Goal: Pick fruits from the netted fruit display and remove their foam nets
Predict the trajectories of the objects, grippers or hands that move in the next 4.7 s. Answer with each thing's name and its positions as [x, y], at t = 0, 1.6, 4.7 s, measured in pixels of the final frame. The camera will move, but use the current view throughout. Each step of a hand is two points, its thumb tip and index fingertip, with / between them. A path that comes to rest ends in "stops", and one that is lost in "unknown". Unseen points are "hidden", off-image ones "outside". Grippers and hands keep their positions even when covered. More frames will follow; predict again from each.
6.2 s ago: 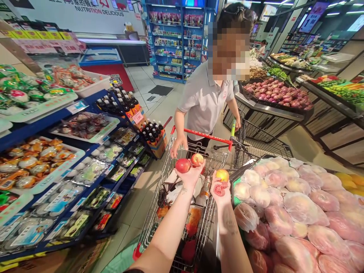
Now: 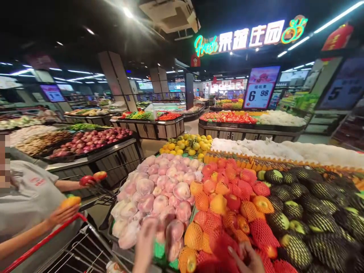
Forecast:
empty red foam netting: [226, 250] [276, 236] hidden
left hand: [157, 221]/[157, 224] [237, 268]/[240, 262] outside
right hand: [228, 247]/[240, 258] [275, 241]/[266, 216] unknown

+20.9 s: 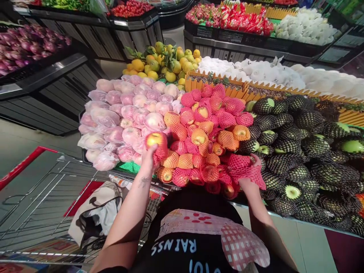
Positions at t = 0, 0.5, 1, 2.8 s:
empty red foam netting: [247, 171] [236, 174] [236, 177] [269, 150]
yellow-topped apple in red foam net: [156, 143] [129, 150] [161, 146] [256, 128]
left hand: [156, 142]/[156, 140] [124, 147]/[126, 144] [161, 145]/[163, 142] [172, 122]/[167, 123]
right hand: [229, 167]/[252, 154] [213, 172]/[215, 158] [219, 175]/[219, 160] [249, 139]/[267, 124]

